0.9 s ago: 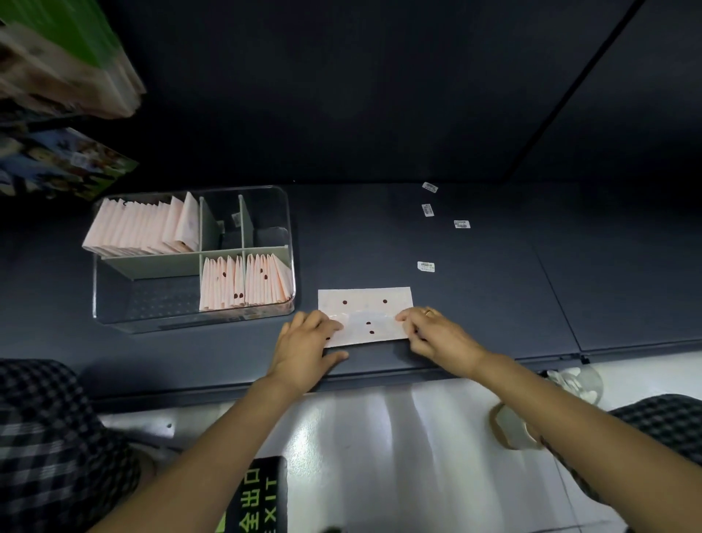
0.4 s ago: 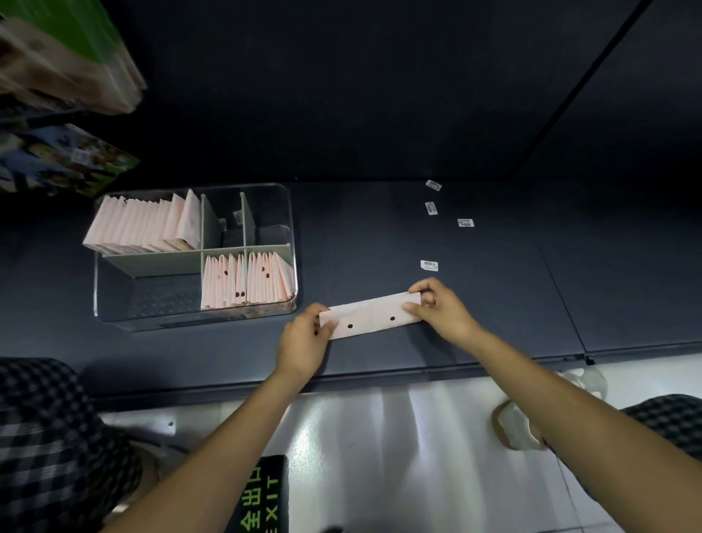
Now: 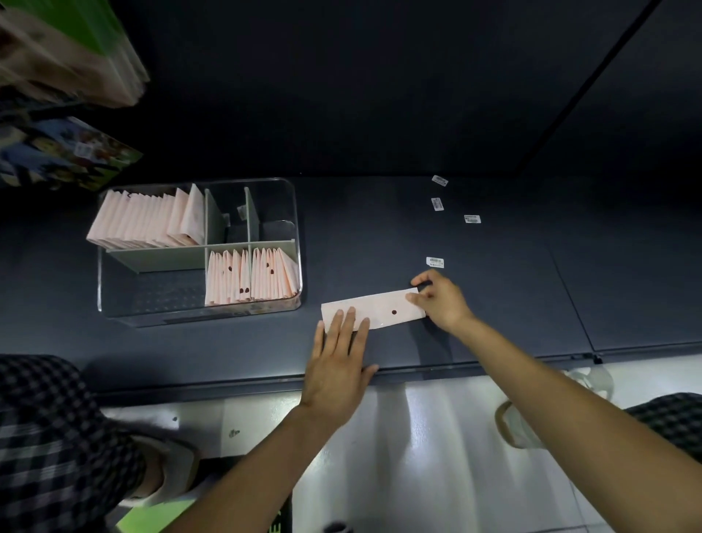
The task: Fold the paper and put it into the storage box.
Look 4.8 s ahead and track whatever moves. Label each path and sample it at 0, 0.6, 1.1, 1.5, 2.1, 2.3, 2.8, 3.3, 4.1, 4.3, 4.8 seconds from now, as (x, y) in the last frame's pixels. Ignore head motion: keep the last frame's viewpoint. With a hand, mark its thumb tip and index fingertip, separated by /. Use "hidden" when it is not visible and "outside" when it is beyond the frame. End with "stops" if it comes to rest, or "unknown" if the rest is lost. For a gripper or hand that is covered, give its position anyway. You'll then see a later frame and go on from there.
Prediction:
pale pink paper with red dots: (373, 310) (371, 332) (367, 331) (361, 335) (361, 329) (361, 325) (359, 327) (358, 330) (366, 326) (355, 323) (327, 270)
left hand: (375, 358)/(364, 314) (381, 374)/(365, 325) (376, 391)/(379, 339) (353, 366)/(360, 360) (349, 348)/(348, 348) (346, 347)/(343, 322) (377, 400)/(367, 342) (378, 390)/(373, 341) (348, 337)/(353, 316) (334, 314)/(352, 298) (298, 321)/(297, 279)
right hand: (408, 294)/(411, 286) (404, 352)/(412, 349) (394, 391)/(395, 370) (358, 392)/(364, 371) (372, 344)/(375, 341) (371, 332)/(380, 335) (369, 325)/(377, 317) (368, 315)/(351, 306) (366, 324)/(357, 297) (357, 320)/(356, 316) (328, 271)/(328, 271)

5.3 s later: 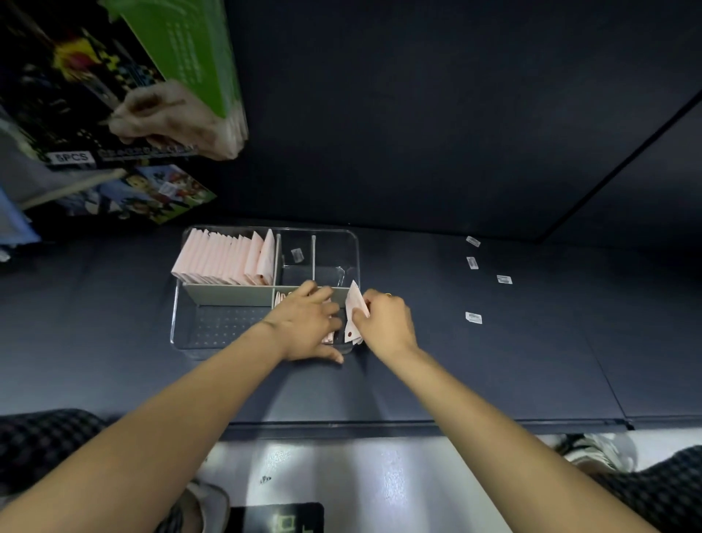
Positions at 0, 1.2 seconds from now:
left hand: (349, 358)/(336, 323) (355, 321)/(351, 290)
right hand: (362, 307)/(365, 309) (374, 310)/(380, 315)

